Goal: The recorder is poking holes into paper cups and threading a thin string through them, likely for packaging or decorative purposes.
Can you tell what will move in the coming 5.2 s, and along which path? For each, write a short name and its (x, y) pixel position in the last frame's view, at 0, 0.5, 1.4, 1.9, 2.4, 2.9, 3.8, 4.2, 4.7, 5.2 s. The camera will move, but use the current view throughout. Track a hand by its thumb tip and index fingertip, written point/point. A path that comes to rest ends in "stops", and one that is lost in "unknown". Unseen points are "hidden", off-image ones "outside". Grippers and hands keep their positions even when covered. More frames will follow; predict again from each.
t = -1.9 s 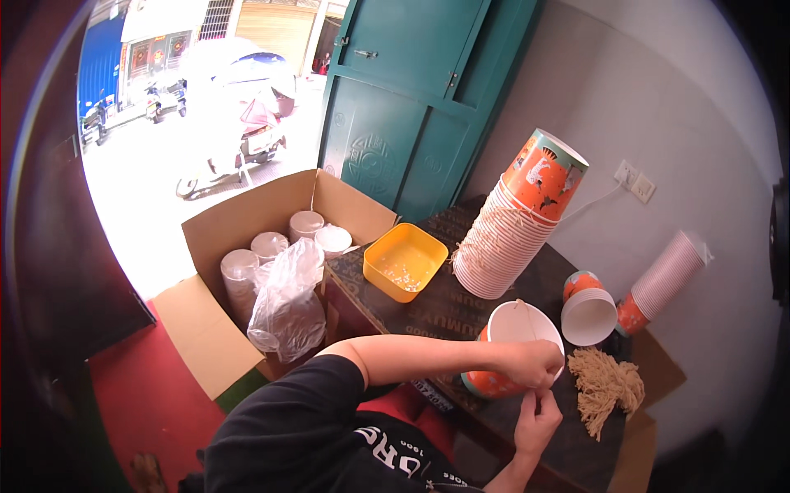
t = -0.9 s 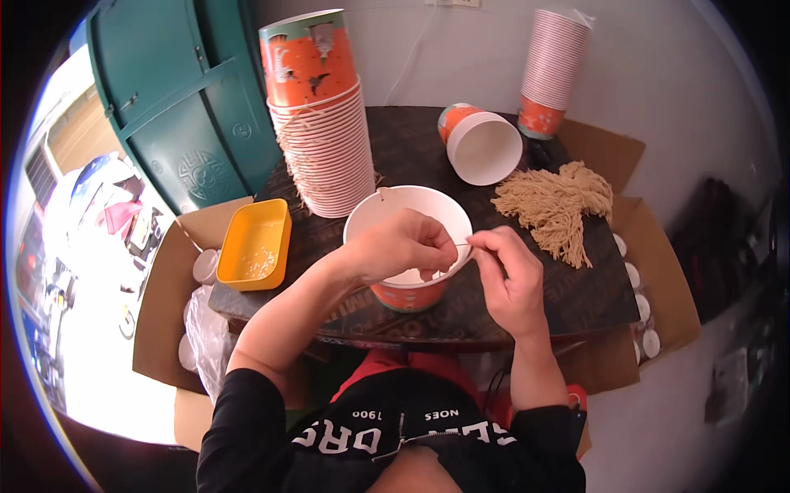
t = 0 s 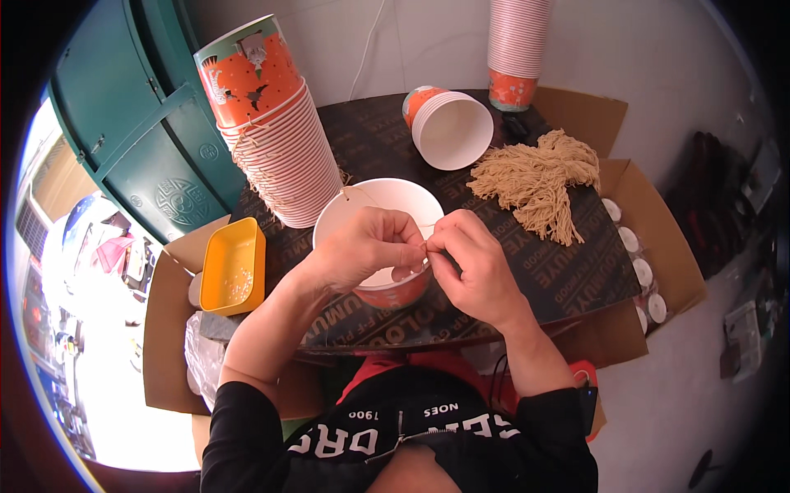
thin beige string: (426, 232) (424, 235) (416, 225) (416, 229) (423, 228) (415, 243) stops
left hand: (420, 258)/(416, 258) (414, 260)/(409, 256) (405, 257)/(406, 249) (415, 259)/(409, 253) (412, 256)/(407, 252) (401, 243)/(395, 246) (398, 254)/(396, 248) (405, 254)/(402, 249) stops
right hand: (437, 255)/(435, 248) (426, 273)/(428, 269) (434, 250)/(429, 243) (431, 254)/(426, 253) (429, 262)/(433, 256) (437, 281)/(436, 277) (422, 258)/(425, 254) (417, 252)/(418, 251) stops

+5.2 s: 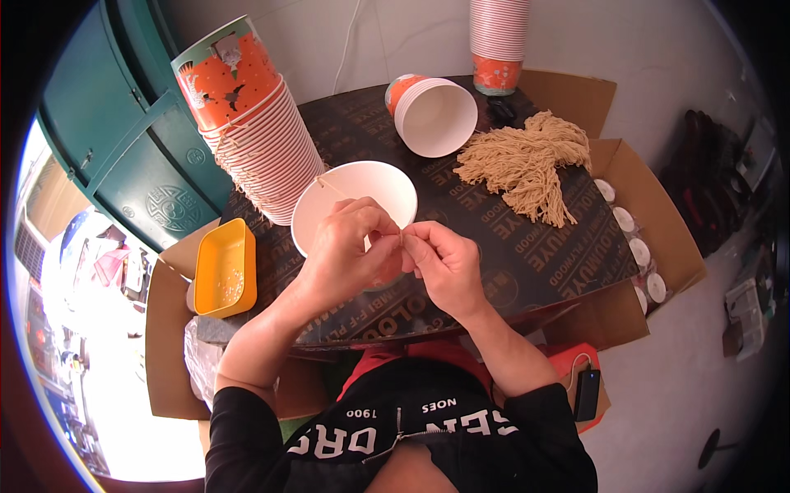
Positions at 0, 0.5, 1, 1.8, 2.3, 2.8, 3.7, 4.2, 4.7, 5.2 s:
orange and green paper cup: (355, 221) (356, 223) (364, 224) (362, 222) (210, 221) (124, 61) (224, 66) stops
thin beige string: (400, 233) (402, 209) (408, 213) (387, 227) (199, 286) hidden hidden hidden hidden hidden
short stack of orange paper cups: (431, 115) (431, 115) (431, 115) (431, 115) (431, 115) (431, 115) (431, 115) (436, 116) (402, 140) (404, 140)
left hand: (393, 241)/(390, 238) (383, 242)/(379, 239) (378, 247)/(376, 246) (310, 238)/(301, 257) (142, 214)/(135, 217) (185, 9)/(183, 3) (359, 121)/(345, 119) (397, 191)/(383, 177) (381, 174)/(365, 170) (378, 172)/(358, 145)
right hand: (407, 239)/(400, 240) (415, 246)/(415, 232) (420, 254)/(425, 251) (396, 294)/(385, 279) (464, 250)/(460, 244) (444, 265)/(444, 264) (452, 254)/(447, 249) (468, 121)/(479, 97) (446, 139)/(449, 126) (447, 149)/(445, 140)

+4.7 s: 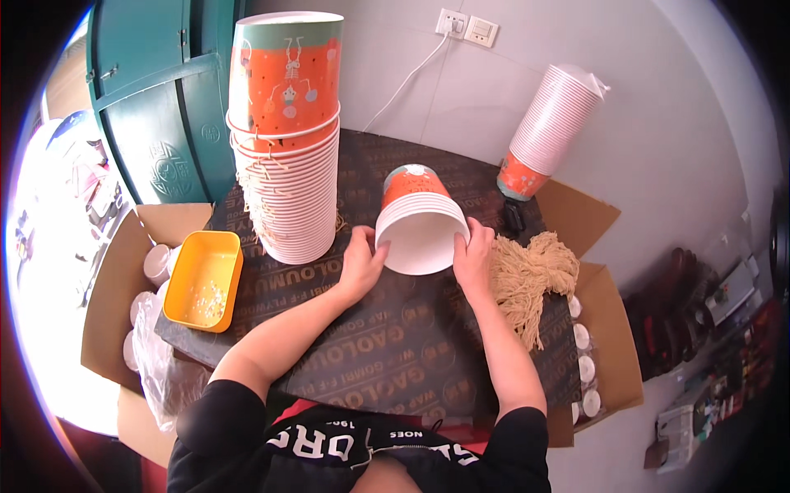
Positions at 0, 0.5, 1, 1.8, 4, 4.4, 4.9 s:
short stack of orange paper cups: (420, 222) (423, 225) (434, 216) (422, 226) (401, 210) stops
orange and green paper cup: hidden hidden hidden (434, 197) (407, 294) (375, 305) (375, 305)
left hand: (386, 243)/(372, 232) (386, 245)/(377, 209) (415, 261)/(379, 190) (425, 256)/(385, 198) (338, 284)/(348, 276) (288, 307)/(290, 285) (267, 332)/(281, 329)
right hand: (459, 234)/(465, 222) (456, 245)/(456, 234) (472, 220)/(478, 215) (426, 218)/(426, 221) (456, 280)/(445, 285) (440, 313)/(434, 310) (525, 316)/(526, 314)

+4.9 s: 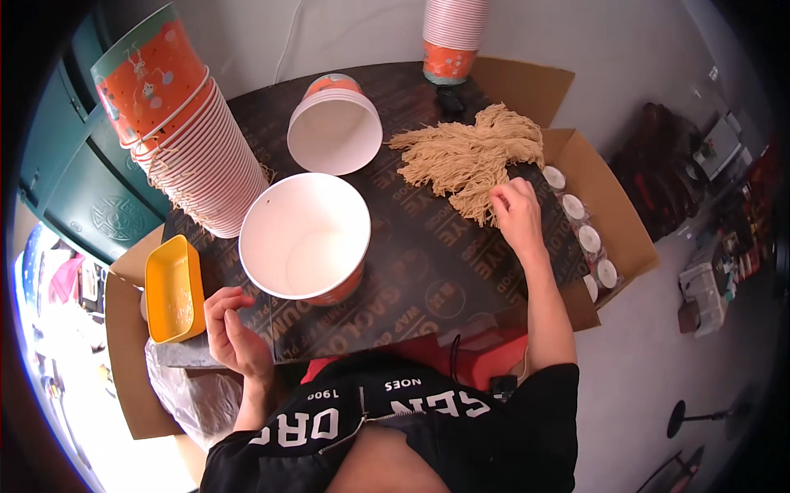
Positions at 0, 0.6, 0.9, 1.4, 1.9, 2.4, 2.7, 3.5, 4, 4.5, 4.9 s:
thin beige string: hidden hidden hidden (438, 248) (419, 270) (428, 265) (426, 264) (426, 261) (418, 259) (361, 282) (352, 259)
left hand: (227, 311)/(239, 301) (232, 317)/(244, 306) (231, 321)/(239, 311) (317, 321)/(311, 301) (348, 320)/(341, 317) (319, 300)/(323, 290) (302, 265)/(308, 258) (334, 277)/(353, 259) (323, 269)/(319, 271) (339, 276)/(341, 272) (347, 272)/(345, 272)
right hand: (494, 196)/(495, 194) (463, 191)/(453, 190) (450, 193)/(451, 193) (387, 286)/(392, 283) (360, 325)/(362, 321) (371, 301)/(375, 305) (367, 289)/(372, 291) (360, 284)/(365, 281) (364, 288)/(368, 283) (373, 283)/(368, 276) (380, 258)/(359, 263)

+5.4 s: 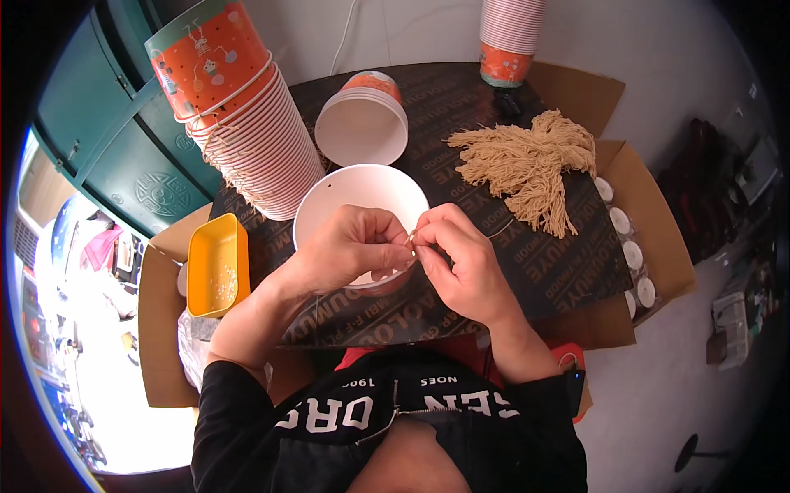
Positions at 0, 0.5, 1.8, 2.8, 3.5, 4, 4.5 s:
orange and green paper cup: (362, 227) (360, 225) (361, 217) (363, 217) (356, 212) (346, 215) (347, 215)
thin beige string: (412, 240) (415, 232) (411, 235) (420, 218) (416, 227) (414, 236) (411, 235)
left hand: (406, 257)/(402, 257) (406, 255)/(397, 253) (400, 247)/(394, 239) (394, 244)/(390, 239) (381, 225)/(377, 223) stops
right hand: (420, 252)/(419, 242) (429, 241)/(421, 228) (416, 243)/(412, 238) (417, 249)/(425, 247) (419, 265)/(422, 262) (433, 260)/(433, 253) (415, 252)/(414, 248)

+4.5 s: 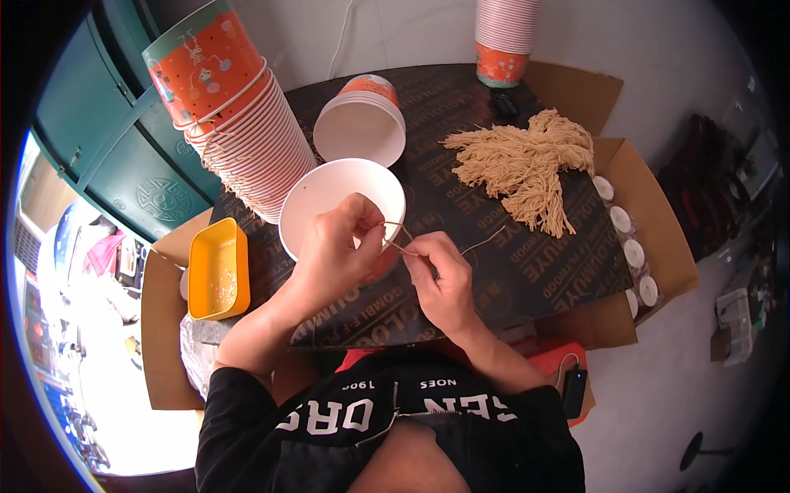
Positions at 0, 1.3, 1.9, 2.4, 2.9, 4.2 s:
thin beige string: (406, 237) (461, 251) (460, 251) (463, 252) (462, 253) (426, 257)
left hand: (378, 231)/(373, 226) (374, 255)/(379, 251) (381, 252)/(375, 249) (379, 243)/(377, 234) (379, 240)/(380, 235) (371, 237)/(369, 236)
right hand: (411, 254)/(409, 250) (397, 252)/(401, 246) (392, 258)/(393, 249) (396, 257)/(397, 249) (391, 257)/(392, 252) (440, 264)/(443, 264)

